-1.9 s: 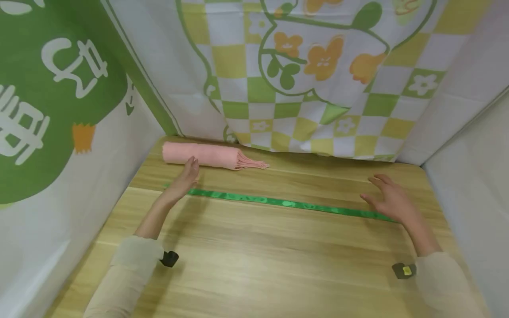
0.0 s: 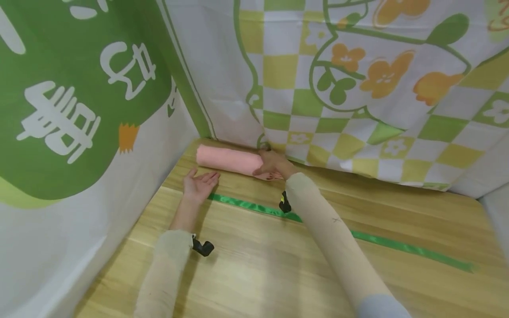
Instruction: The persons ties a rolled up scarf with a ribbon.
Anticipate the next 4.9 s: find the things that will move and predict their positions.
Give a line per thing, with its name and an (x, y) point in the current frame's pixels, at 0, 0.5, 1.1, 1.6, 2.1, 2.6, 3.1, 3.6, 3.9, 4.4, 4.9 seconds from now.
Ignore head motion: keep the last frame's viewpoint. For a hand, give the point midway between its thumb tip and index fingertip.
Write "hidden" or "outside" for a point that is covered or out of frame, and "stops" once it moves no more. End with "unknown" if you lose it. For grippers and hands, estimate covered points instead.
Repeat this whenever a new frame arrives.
rolled pink scarf with fringe: (235, 161) (231, 163) (225, 157) (219, 162) (222, 167) (224, 166) (231, 168) (257, 178) (278, 185) (309, 199) (325, 217)
left hand: (197, 170) (203, 169) (200, 163) (199, 161) (201, 161) (194, 152) (198, 150) (231, 148) (257, 150) (297, 159) (321, 178)
right hand: (248, 162) (249, 166) (247, 161) (246, 164) (251, 169) (253, 169) (262, 199) (278, 223) (289, 233) (299, 252) (303, 264)

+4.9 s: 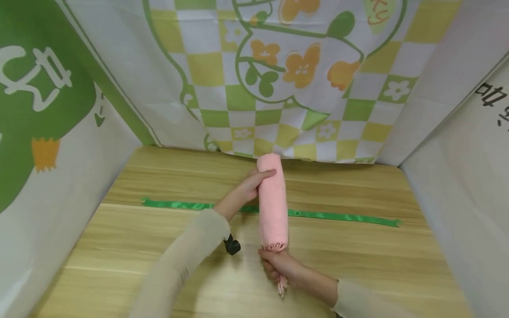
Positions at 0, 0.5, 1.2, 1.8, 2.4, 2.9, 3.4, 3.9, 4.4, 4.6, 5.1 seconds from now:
rolled pink scarf with fringe: (273, 205) (281, 212) stops
green satin ribbon: (289, 213) (289, 213) (289, 213) (289, 213) (273, 212) (272, 210) (271, 208) (274, 207) (272, 204) (272, 202) (273, 199)
left hand: (268, 169) (276, 179) (272, 176) (247, 206) (252, 210) (250, 202) (249, 201) (252, 208) (259, 204) (260, 199) (258, 193)
right hand: (256, 253) (260, 256) (262, 260) (289, 247) (296, 214) (296, 210) (300, 201) (295, 206) (288, 201) (286, 198) (292, 192)

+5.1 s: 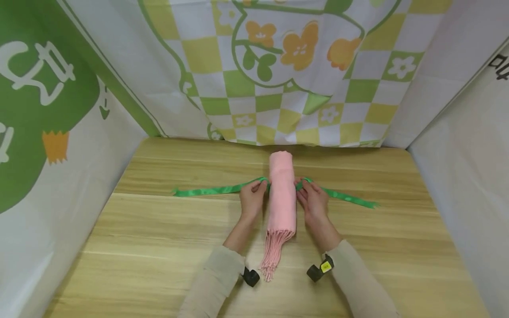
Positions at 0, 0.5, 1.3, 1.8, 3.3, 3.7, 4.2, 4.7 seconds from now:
green satin ribbon: (265, 180) (265, 177) (274, 177) (280, 173) (286, 172) stops
left hand: (260, 181) (261, 176) (270, 173) (276, 175) stops
right hand: (294, 179) (294, 175) (285, 171) (281, 172) (284, 172) (281, 172) (286, 169) (280, 173)

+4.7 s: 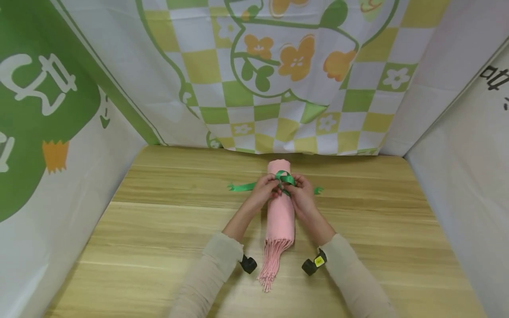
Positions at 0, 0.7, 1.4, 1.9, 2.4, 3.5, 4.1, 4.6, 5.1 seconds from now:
green satin ribbon: (285, 181) (283, 186) stops
left hand: (274, 182) (266, 178) (234, 174) (221, 177) (222, 181) (252, 201) (254, 188) (252, 181) (257, 178)
right hand: (279, 180) (291, 173) (319, 174) (332, 179) (332, 182) (298, 199) (295, 186) (296, 179) (295, 177)

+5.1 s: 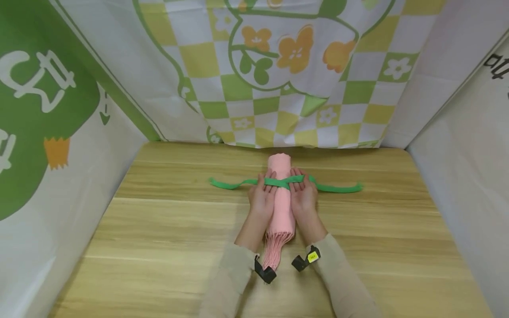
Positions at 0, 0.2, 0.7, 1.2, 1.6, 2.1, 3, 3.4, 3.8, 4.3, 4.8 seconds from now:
green satin ribbon: (282, 184) (282, 184) (282, 184) (279, 188) (280, 189) (281, 188) (279, 173) (280, 169) (282, 174) stops
left hand: (257, 173) (263, 174) (259, 175) (261, 174) (265, 174) (269, 174) (276, 177) (276, 176) (274, 175) stops
right hand: (296, 171) (295, 171) (294, 171) (288, 169) (287, 168) (287, 166) (272, 168) (274, 167) (278, 172) (278, 168) (280, 175)

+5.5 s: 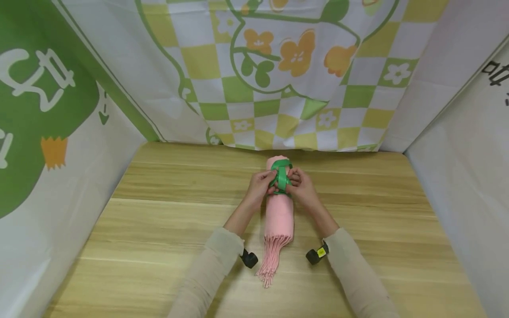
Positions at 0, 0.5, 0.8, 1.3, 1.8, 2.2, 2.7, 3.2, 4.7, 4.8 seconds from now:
green satin ribbon: (282, 178) (282, 176) (282, 175) (281, 178) (282, 178) (282, 178) (283, 178) (283, 178) (281, 188) (281, 189)
left hand: (269, 175) (271, 176) (271, 176) (269, 176) (270, 175) (271, 171) (272, 173) (271, 172) (263, 182) (261, 183)
right hand: (278, 181) (277, 176) (278, 175) (275, 172) (286, 167) (284, 167) (286, 166) (289, 171) (290, 176) (289, 177)

